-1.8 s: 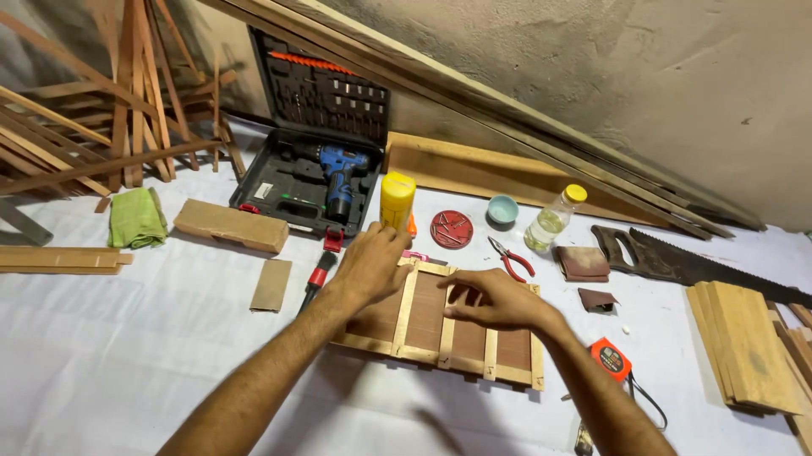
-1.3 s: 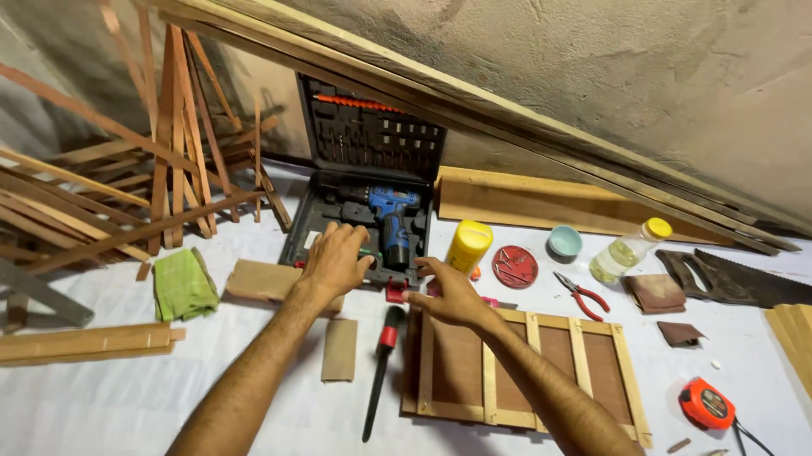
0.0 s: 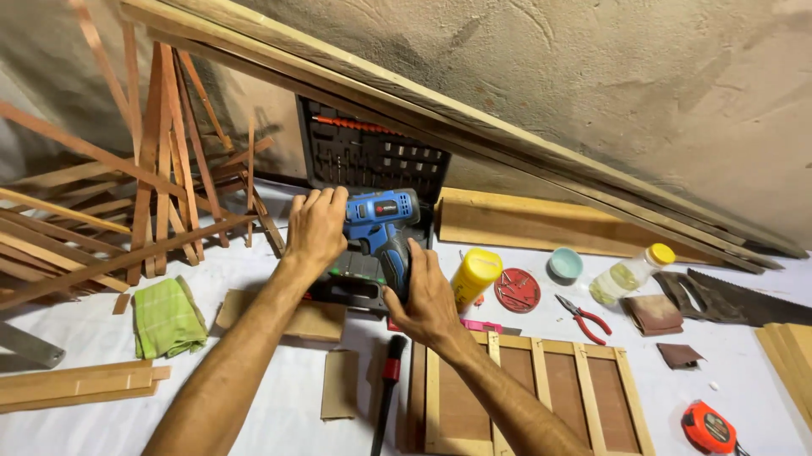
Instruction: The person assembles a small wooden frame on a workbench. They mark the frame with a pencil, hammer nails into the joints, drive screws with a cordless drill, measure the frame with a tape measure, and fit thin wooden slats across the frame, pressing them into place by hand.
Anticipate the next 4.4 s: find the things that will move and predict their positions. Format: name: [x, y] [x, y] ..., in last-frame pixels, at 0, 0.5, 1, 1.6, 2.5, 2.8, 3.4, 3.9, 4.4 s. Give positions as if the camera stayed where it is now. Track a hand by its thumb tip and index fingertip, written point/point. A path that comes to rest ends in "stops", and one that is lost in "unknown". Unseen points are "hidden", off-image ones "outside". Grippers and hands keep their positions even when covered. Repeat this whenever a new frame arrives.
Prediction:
blue cordless drill: [378, 222] [600, 410] outside outside [747, 426] [725, 414] [716, 408] [716, 413] [716, 417]
left hand: [330, 222]/[340, 204] [586, 376]/[607, 350] [690, 437]/[717, 414] outside [612, 437]/[612, 415] [606, 443]/[603, 424] [618, 453]/[600, 423] stops
right hand: [388, 291]/[416, 240] [571, 431]/[546, 413] outside outside [758, 455]/[803, 435] [738, 447]/[775, 426] outside/[762, 420] outside/[768, 427] outside/[766, 427]

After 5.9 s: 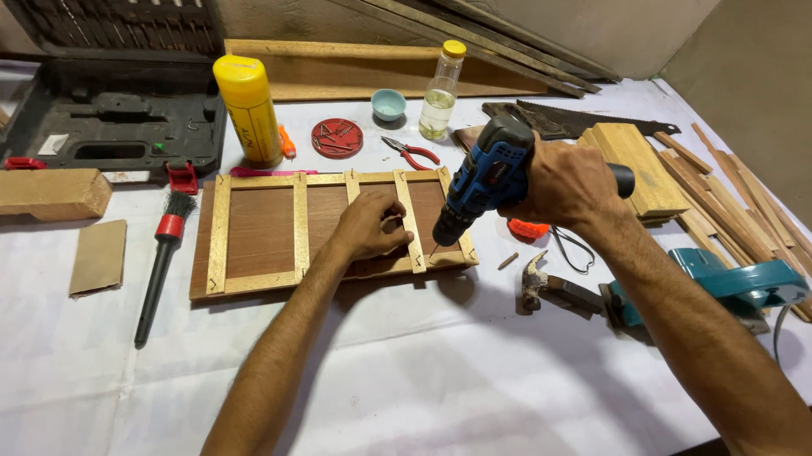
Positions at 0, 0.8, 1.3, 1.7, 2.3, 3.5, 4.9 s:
blue cordless drill: [495, 171] [543, 168] [544, 171] [540, 178] [538, 130] [452, 118] [448, 118]
left hand: [409, 236]/[397, 216] [441, 228]/[450, 218] [433, 231]/[448, 217] [434, 233]/[447, 220] [416, 210]/[421, 191] [398, 196]/[393, 183] [382, 163]/[365, 144]
right hand: [507, 200]/[534, 155] [541, 192]/[580, 170] [541, 198]/[577, 178] [540, 203]/[576, 179] [533, 164]/[565, 127] [461, 131]/[478, 102] [438, 139]/[442, 139]

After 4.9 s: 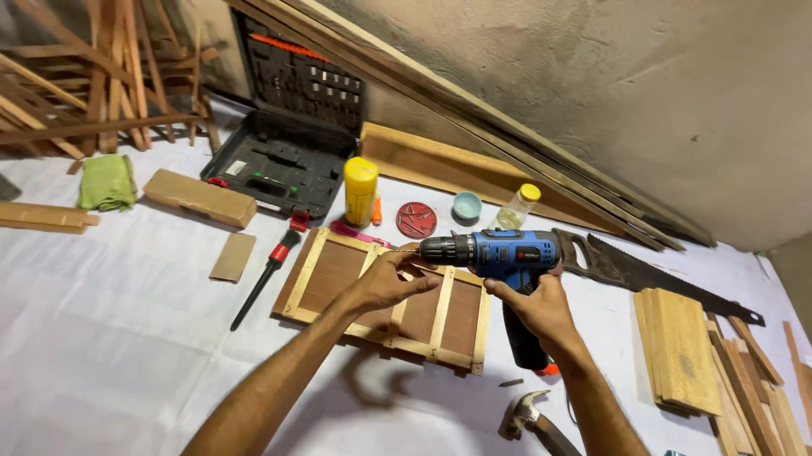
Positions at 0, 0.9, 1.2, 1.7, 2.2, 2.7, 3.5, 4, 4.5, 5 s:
blue cordless drill: [510, 261] [280, 193] [291, 166] [304, 160] [281, 144] [285, 154] stops
orange tape measure: [548, 369] [548, 369] [548, 369] [548, 369] [548, 369] [548, 369] [534, 330] [530, 325] [474, 298] [517, 332]
left hand: [437, 285]/[434, 258] [200, 165]/[219, 160] [230, 141]/[239, 151] [259, 138]/[264, 151] [254, 146]/[251, 140] [309, 181]/[315, 166] [492, 302]/[496, 287] [477, 285]/[476, 273] [456, 289]/[456, 285] [439, 306]/[434, 303]
right hand: [488, 286]/[494, 281] [250, 204]/[274, 216] [260, 170]/[282, 185] [276, 156]/[309, 170] [272, 163]/[303, 153] [355, 212]/[392, 194] [512, 326]/[537, 310] [512, 324]/[541, 306] [455, 295]/[467, 276] [497, 340]/[496, 322]

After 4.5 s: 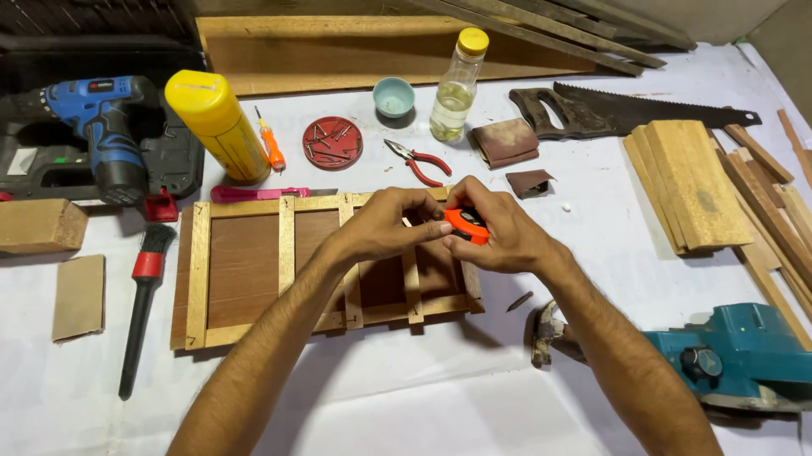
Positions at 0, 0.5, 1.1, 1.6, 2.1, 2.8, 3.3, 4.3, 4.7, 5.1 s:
orange tape measure: [466, 225] [530, 250] [548, 248] [547, 252] [545, 255] [581, 261] [599, 277] stops
claw hammer: [549, 336] [549, 336] [549, 336] [549, 336] [549, 336] [549, 336] [568, 333] [506, 215] [461, 192] [437, 195]
left hand: [446, 228]/[441, 221] [427, 255]/[418, 253] [430, 250]/[420, 249] [429, 251]/[419, 251] [428, 249]/[419, 249] [556, 250]/[558, 237] [549, 250]/[546, 238] [410, 267]/[406, 242] stops
right hand: [449, 238]/[456, 205] [515, 270]/[505, 247] [535, 260]/[529, 245] [534, 262]/[527, 245] [530, 265]/[526, 248] [560, 273]/[584, 236] [567, 325]/[587, 312] [497, 253]/[510, 230] [451, 226]/[461, 201] [443, 222]/[444, 195]

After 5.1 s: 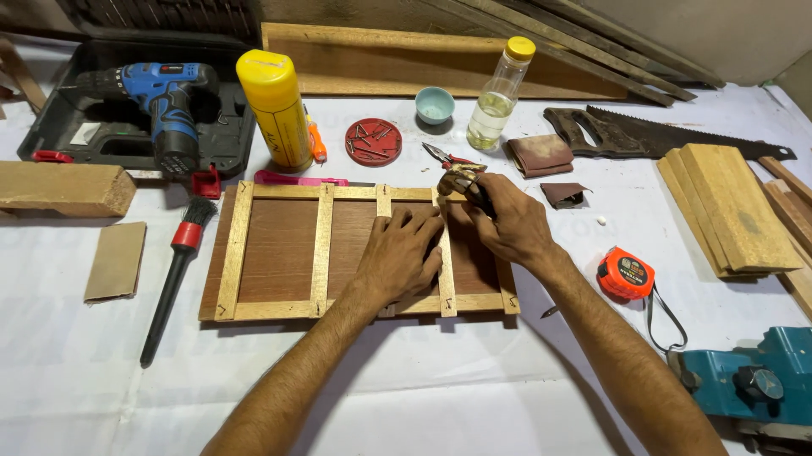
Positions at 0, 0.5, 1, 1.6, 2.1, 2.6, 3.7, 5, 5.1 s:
claw hammer: [467, 185] [457, 165] [412, 156] [406, 162] [458, 159] [563, 214] [543, 225] [583, 229] [583, 229]
left hand: [437, 251]/[436, 221] [418, 247]/[419, 218] [388, 253]/[382, 219] [388, 253]/[382, 221] [389, 250]/[382, 223] [416, 232]/[405, 213] [469, 260]/[459, 231] [626, 181]/[622, 149] [699, 188]/[694, 152]
right hand: [475, 206]/[477, 178] [455, 190]/[468, 162] [414, 180]/[420, 157] [408, 186]/[414, 163] [459, 181]/[471, 159] [568, 240]/[578, 224] [535, 246]/[545, 234] [763, 213]/[802, 157] outside

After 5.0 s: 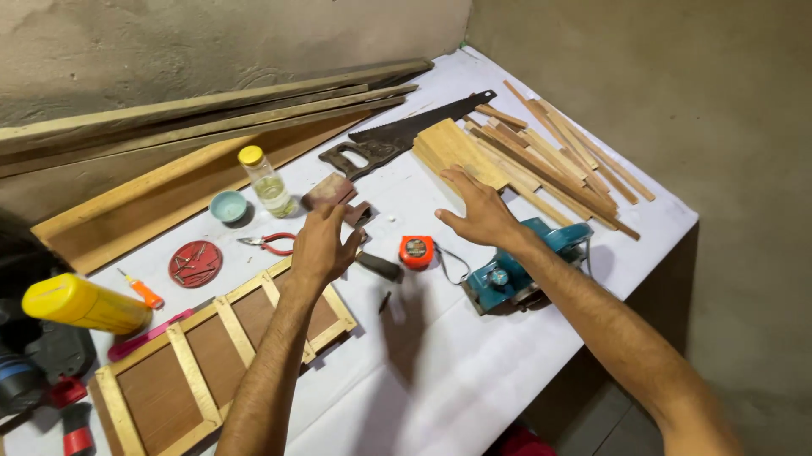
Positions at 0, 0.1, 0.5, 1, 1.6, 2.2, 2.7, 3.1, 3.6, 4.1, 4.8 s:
thin light wooden slat: [567, 134] [567, 134] [567, 134] [567, 134] [558, 146] [579, 113] [559, 108] [540, 124] [475, 142] [441, 162] [531, 132]
left hand: [362, 234]/[351, 212] [400, 219]/[389, 197] [522, 180]/[509, 158] [549, 168]/[539, 151] [555, 206]/[543, 175] [592, 146]/[559, 136] [561, 99]/[555, 102] [536, 119]/[522, 112] [440, 137]/[445, 151] [387, 161]/[410, 170] [505, 118]/[513, 126]
right hand: [439, 216]/[442, 174] [470, 198]/[473, 154] [599, 163]/[604, 123] [601, 166]/[604, 150] [566, 173]/[573, 164] [596, 137]/[604, 134] [610, 112]/[597, 109] [584, 115]/[565, 115] [514, 129]/[511, 144] [487, 142]/[481, 160] [574, 144]/[555, 148]

